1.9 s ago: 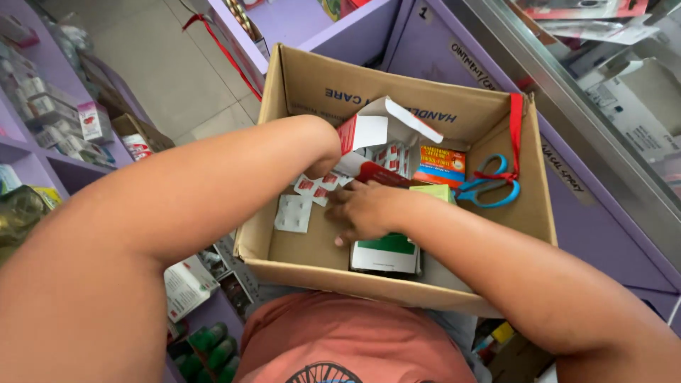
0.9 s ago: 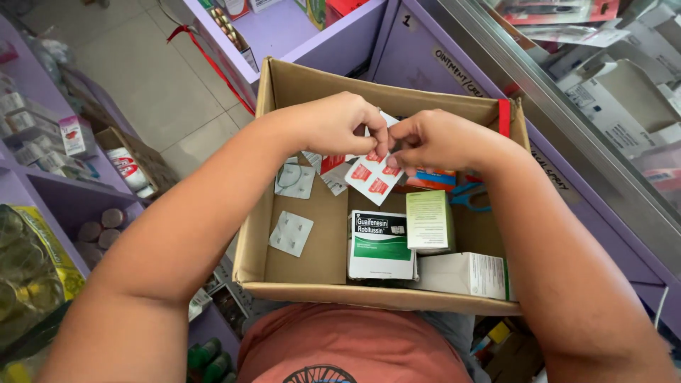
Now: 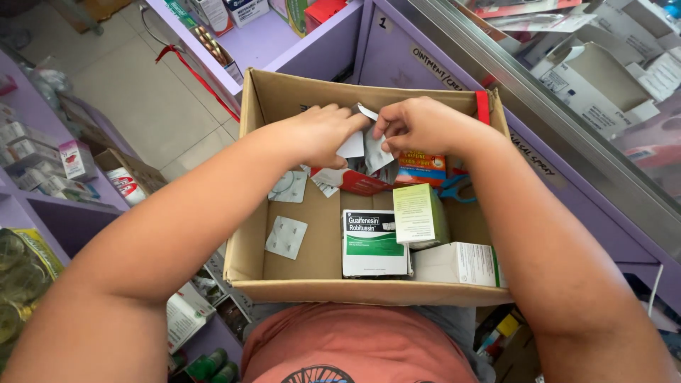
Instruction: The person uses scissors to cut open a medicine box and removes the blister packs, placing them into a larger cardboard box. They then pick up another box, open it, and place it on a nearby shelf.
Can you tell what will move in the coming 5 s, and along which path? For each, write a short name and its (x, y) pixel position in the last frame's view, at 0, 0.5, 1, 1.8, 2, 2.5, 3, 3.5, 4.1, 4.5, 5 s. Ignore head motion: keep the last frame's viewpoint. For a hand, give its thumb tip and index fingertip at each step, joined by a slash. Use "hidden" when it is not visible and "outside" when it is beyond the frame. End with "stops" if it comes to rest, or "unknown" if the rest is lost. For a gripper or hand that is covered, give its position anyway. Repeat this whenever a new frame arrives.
red and white medicine box: (356, 165) (362, 166) (364, 165) (363, 166) (363, 167) (361, 166) (361, 165) (361, 166) (350, 163) (352, 149) (352, 149)
silver and red blister pack: (377, 149) (375, 156) (374, 158) (364, 151) (363, 157) hidden hidden hidden hidden hidden hidden
left hand: (339, 168)/(364, 125) (340, 164)/(363, 136) (346, 149)/(365, 133) (338, 150)/(354, 122) (339, 150)/(362, 121) (336, 151)/(369, 110) (332, 157)/(374, 111) (331, 156)/(373, 110) (334, 118)/(336, 113) (307, 144)/(310, 137) (285, 166)/(291, 160)
right hand: (388, 147)/(380, 140) (385, 149)/(381, 146) (386, 151)/(383, 147) (385, 148)/(379, 141) (383, 150)/(376, 144) (372, 151)/(364, 151) (375, 165)/(373, 169) (375, 164)/(375, 169) (369, 162)/(367, 153) (325, 189)/(318, 178) (313, 226)/(290, 196)

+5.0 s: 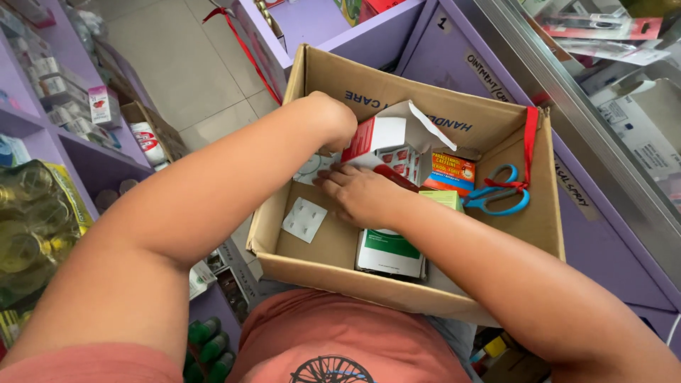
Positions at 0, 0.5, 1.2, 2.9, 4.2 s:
red and white medicine box: (387, 149) (387, 149) (387, 149) (387, 149) (396, 163)
silver and red blister pack: (313, 170) (316, 172) (321, 187) (314, 184) (430, 156)
left hand: (319, 149)/(325, 144) (315, 158)/(319, 158) (283, 185)/(287, 185) (320, 166)/(324, 162) (389, 156)/(414, 138)
right hand: (337, 212)/(320, 180) (334, 227)/(319, 182) (333, 225)/(322, 196) (338, 219)/(317, 189) (434, 150)/(432, 136)

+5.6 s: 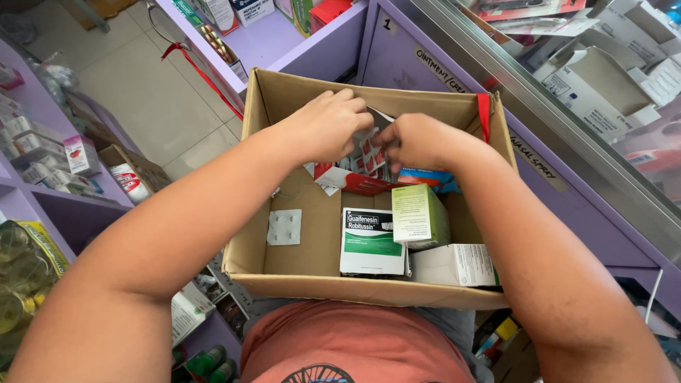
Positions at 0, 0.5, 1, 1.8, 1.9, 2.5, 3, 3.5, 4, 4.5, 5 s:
red and white medicine box: (356, 163) (357, 163) (354, 165) (345, 158) (345, 158) (345, 158) (345, 158) (348, 153) (343, 170) (355, 170) (354, 168)
silver and red blister pack: (370, 152) (370, 163) (364, 165) hidden hidden hidden hidden hidden hidden hidden hidden
silver and red blister pack: (284, 227) (284, 227) (284, 227) (284, 227) (284, 227) (313, 241) (306, 245) (296, 230) (368, 163) (400, 156) (386, 160)
left hand: (344, 144)/(362, 129) (342, 145)/(373, 116) (350, 133)/(354, 128) (299, 157)/(303, 159) (297, 160)/(310, 160) (301, 170)/(300, 166) (305, 171)/(305, 168) (317, 155)/(319, 155) (337, 145)/(345, 137) (353, 169)/(377, 140) (347, 148)/(356, 122)
right hand: (394, 155)/(377, 148) (388, 166)/(371, 162) (381, 169)/(365, 163) (318, 225)/(298, 211) (316, 238)/(282, 221) (323, 249)/(303, 226) (327, 247)/(292, 231) (310, 224)/(301, 222) (380, 158)/(378, 153) (409, 152)/(395, 132) (396, 153)/(384, 147)

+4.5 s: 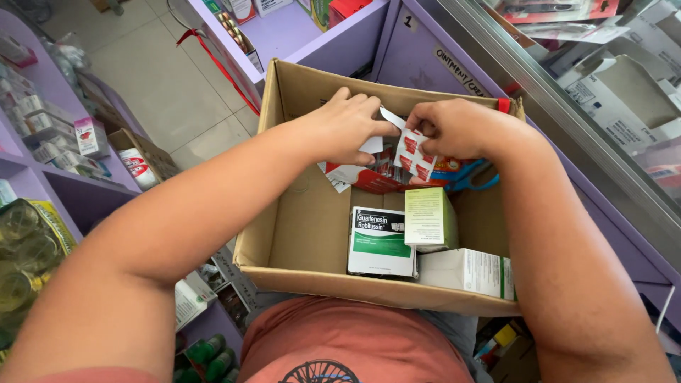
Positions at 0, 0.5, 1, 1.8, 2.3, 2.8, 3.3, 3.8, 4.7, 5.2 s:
silver and red blister pack: (415, 153) (400, 157) (382, 157) (373, 168) hidden hidden hidden hidden hidden hidden
left hand: (368, 164)/(393, 136) (363, 143)/(373, 117) (353, 146)/(375, 115) (347, 151)/(370, 122) (327, 160)/(346, 122) (346, 166)/(358, 126) (355, 184)/(373, 159) (345, 183)/(351, 170) (350, 161)/(357, 142) (348, 159)/(358, 143)
right hand: (426, 150)/(412, 128) (413, 149)/(401, 143) (407, 152)/(380, 146) (390, 174)/(369, 168) (413, 163)/(394, 146) (397, 181)/(398, 159) (400, 180)/(392, 171) (413, 158)/(406, 149) (398, 180)/(396, 161) (402, 183)/(400, 165)

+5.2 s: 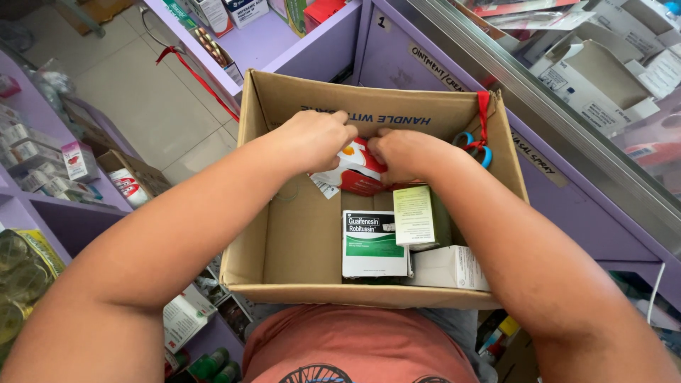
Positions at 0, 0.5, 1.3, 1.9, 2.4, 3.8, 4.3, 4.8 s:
red and white medicine box: (353, 166) (354, 167) (354, 167) (347, 169) (348, 166) (359, 102) outside outside
left hand: (330, 160)/(338, 144) (332, 158)/(346, 146) (323, 174)/(328, 154) (306, 179)/(327, 145) (312, 164)/(330, 142) (335, 134)/(341, 62) (261, 11)/outside (239, 3)/outside
right hand: (386, 180)/(384, 162) (383, 180)/(380, 161) (397, 183)/(394, 166) (390, 187)/(388, 161) (391, 187)/(396, 162) (394, 151)/(393, 92) (330, 24)/outside (270, 33)/outside

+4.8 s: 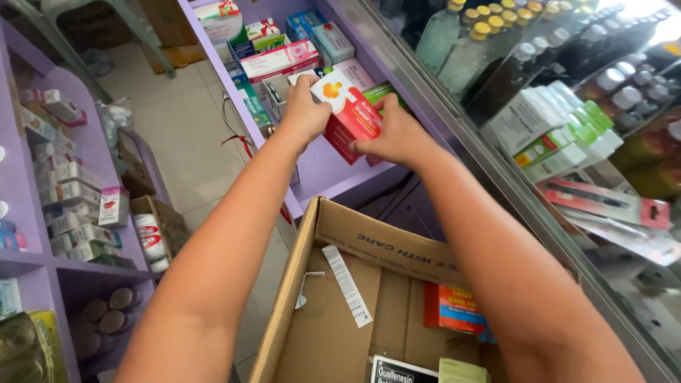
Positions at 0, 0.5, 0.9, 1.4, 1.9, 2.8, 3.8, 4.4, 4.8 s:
red and white medicine box: (347, 113) (334, 135) (336, 139) (333, 132) (334, 131) (341, 139) (371, 142) stops
left hand: (325, 106)/(317, 81) (321, 122)/(323, 113) (327, 142)/(313, 120) (329, 138)/(315, 120) (328, 141)/(314, 117) (343, 152)/(335, 130) (482, 292)/(487, 277) (479, 311)/(485, 302) (418, 312)/(422, 304)
right hand: (354, 149)/(378, 113) (340, 165)/(345, 146) (335, 173)/(344, 165) (336, 181)/(340, 162) (337, 184)/(337, 158) (348, 193)/(342, 174) (497, 335)/(499, 323) (484, 343)/(486, 318) (498, 362)/(486, 324)

